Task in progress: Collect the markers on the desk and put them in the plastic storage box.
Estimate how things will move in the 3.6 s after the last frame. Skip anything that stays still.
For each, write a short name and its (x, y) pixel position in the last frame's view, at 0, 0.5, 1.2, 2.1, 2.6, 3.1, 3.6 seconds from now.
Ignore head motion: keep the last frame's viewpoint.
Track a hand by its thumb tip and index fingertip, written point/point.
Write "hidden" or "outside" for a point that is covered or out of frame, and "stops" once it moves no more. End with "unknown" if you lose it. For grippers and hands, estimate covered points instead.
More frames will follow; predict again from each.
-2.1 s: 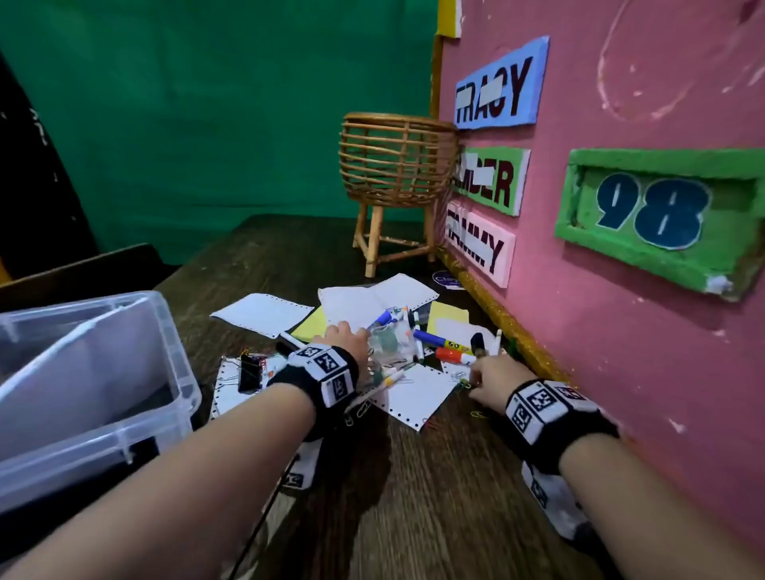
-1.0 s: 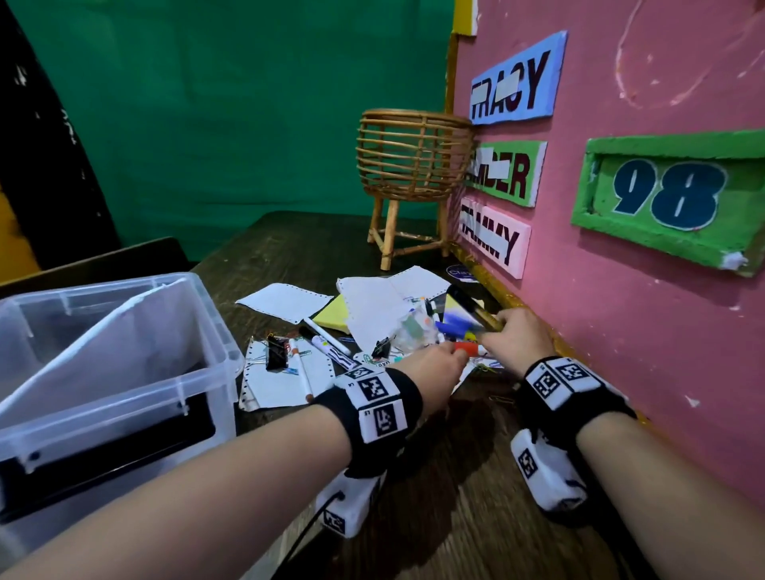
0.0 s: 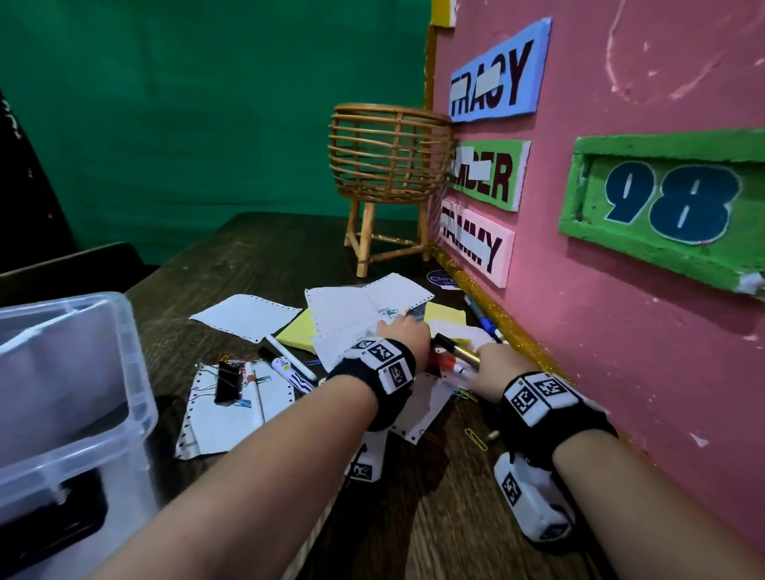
white marker with red cap: (452, 365) (448, 340) (450, 359) (416, 314) (367, 292) (384, 259) (395, 272)
yellow marker with blue cap: (420, 346) (398, 333) (422, 343) hidden hidden hidden hidden
gold marker with black cap: (459, 350) (460, 319) hidden hidden hidden hidden hidden
white marker with black cap: (287, 371) (287, 371) hidden hidden (339, 269) (370, 258) (382, 271)
left hand: (421, 345)/(420, 328) (413, 303)/(402, 319) (306, 367)/(290, 355) (432, 294)/(436, 313) (375, 288)/(374, 286) (400, 274)/(397, 275) (410, 284)/(404, 287)
right hand: (455, 374)/(475, 366) (415, 346)/(426, 343) (410, 356)/(426, 363) (411, 338)/(441, 272) (423, 344)/(453, 317) (484, 319)/(480, 316) (477, 329)/(493, 335)

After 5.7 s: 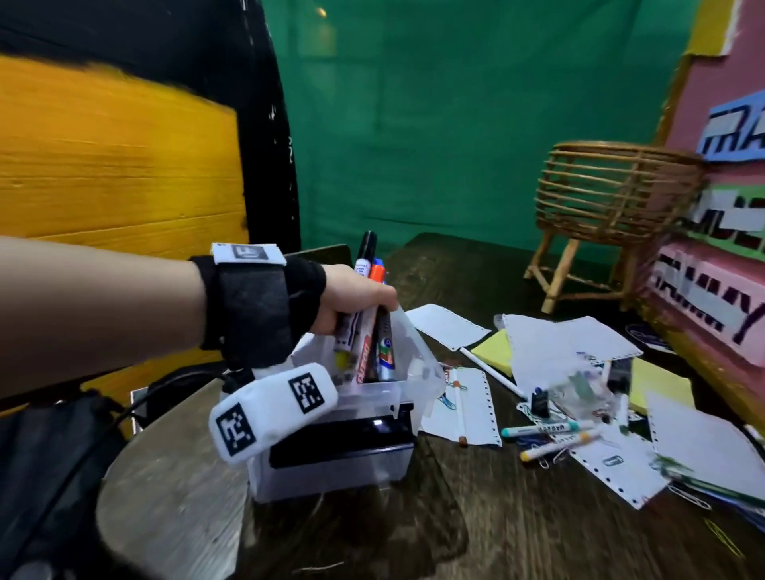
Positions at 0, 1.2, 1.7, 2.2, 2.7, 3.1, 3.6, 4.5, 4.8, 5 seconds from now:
bunch of thin white markers: (555, 438) (555, 438) (555, 438) (584, 438) (636, 384) (625, 399) (649, 376) (714, 379) outside (757, 439)

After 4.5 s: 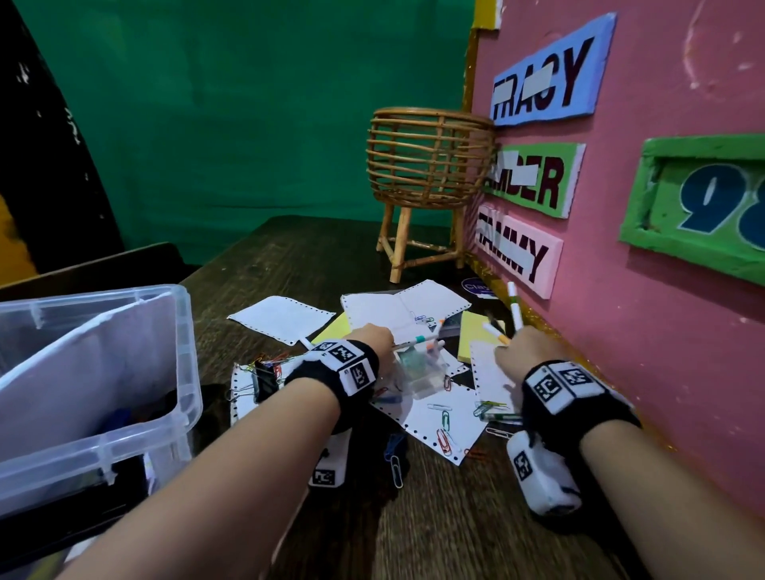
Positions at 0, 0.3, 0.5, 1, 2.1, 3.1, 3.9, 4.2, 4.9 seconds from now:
bunch of thin white markers: (512, 319) (554, 344) (547, 361) (539, 333) (571, 354) (574, 324) (562, 336) (567, 341) (527, 351)
left hand: (383, 359)/(378, 354) (381, 351)/(377, 350) (397, 360)/(385, 354) (404, 314)/(394, 318) (514, 379)/(488, 365) (352, 302)/(346, 289) (445, 375)/(435, 353) (446, 368)/(429, 353) (547, 387)/(522, 407)
right hand: (501, 350)/(514, 355) (559, 362)/(573, 371) (556, 376)/(574, 369) (533, 356)/(538, 360) (536, 357)/(545, 372) (549, 338)/(559, 338) (524, 317)/(548, 335) (531, 316)/(559, 338) (488, 327)/(497, 339)

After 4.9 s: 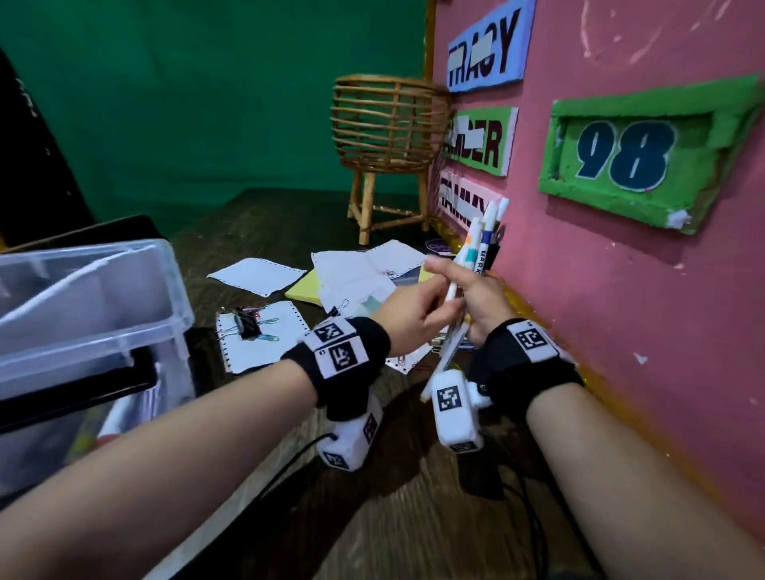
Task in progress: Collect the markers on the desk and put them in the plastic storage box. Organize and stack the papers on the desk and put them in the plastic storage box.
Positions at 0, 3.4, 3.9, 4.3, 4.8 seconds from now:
bunch of thin white markers: (466, 287) (115, 410) stops
white perforated paper sheet: (259, 336) (259, 336) (277, 318) (291, 304) (307, 287)
white perforated paper sheet: (409, 359) (409, 359) (409, 359) (393, 344) (384, 334)

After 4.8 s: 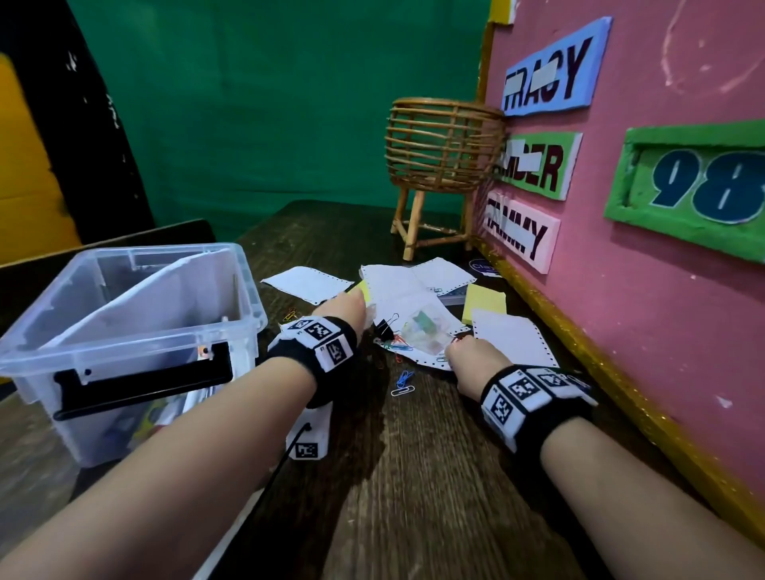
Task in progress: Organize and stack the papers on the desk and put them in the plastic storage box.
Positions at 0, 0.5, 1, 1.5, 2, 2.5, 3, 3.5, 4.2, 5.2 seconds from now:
white perforated paper sheet: (362, 299) (430, 307) (431, 270) (437, 269) (434, 253) (437, 263) (437, 265) (459, 304) (424, 242) (517, 255)
white perforated paper sheet: (430, 352) (446, 327) (423, 251) (428, 232) (464, 263) (483, 278) hidden hidden hidden hidden
white perforated paper sheet: (514, 338) (514, 338) (496, 338) (491, 345) (491, 345) (503, 321) (502, 250) (466, 246) (502, 255) (524, 250)
left hand: (354, 319)/(351, 298) (430, 331)/(425, 305) (411, 279)/(400, 283) (403, 282)/(433, 253) (409, 269)/(416, 261) (401, 274)/(416, 265) (407, 269)/(412, 262) (423, 294)/(437, 294) (379, 227)/(392, 219) (403, 329)/(388, 306)
right hand: (464, 363)/(452, 360) (471, 307)/(453, 287) (502, 330)/(511, 324) (510, 336)/(513, 333) (494, 364)/(527, 353) (528, 328)/(543, 320) (506, 262)/(510, 290) (500, 287)/(488, 283) (484, 258)/(488, 266) (519, 300)/(517, 273)

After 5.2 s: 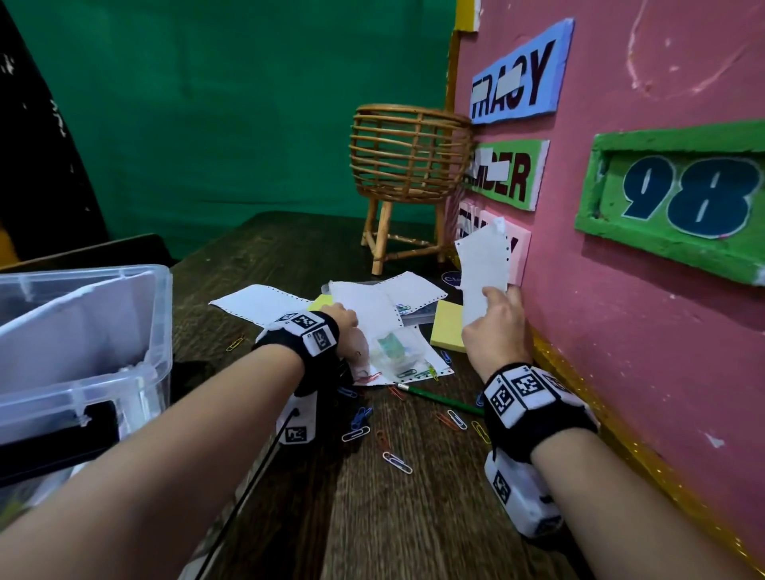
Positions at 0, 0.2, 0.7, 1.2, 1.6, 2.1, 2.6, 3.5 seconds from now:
white perforated paper sheet: (484, 273) (492, 265) (496, 256) hidden hidden hidden hidden hidden
white perforated paper sheet: (488, 269) (494, 265) (499, 256) (474, 265) (471, 262) (478, 258) (479, 259) (489, 271)
white perforated paper sheet: (400, 358) (402, 358) (401, 297) (448, 287) (461, 264) (472, 262) (472, 262) (483, 274)
white perforated paper sheet: (366, 306) (366, 306) (366, 306) (366, 306) (377, 308) (389, 317) (391, 301) (469, 274)
left hand: (364, 355)/(349, 329) (376, 366)/(349, 336) (359, 268)/(374, 256) (416, 251)/(411, 242) (363, 315)/(330, 293) (368, 324)/(348, 302) (364, 301)/(352, 284) (381, 324)/(383, 321)
right hand: (487, 323)/(485, 292) (482, 318)/(489, 287) (469, 298)/(491, 272) (470, 305)/(479, 243) (486, 317)/(469, 276) (480, 307)/(481, 273) (475, 306)/(480, 275) (488, 319)/(475, 274)

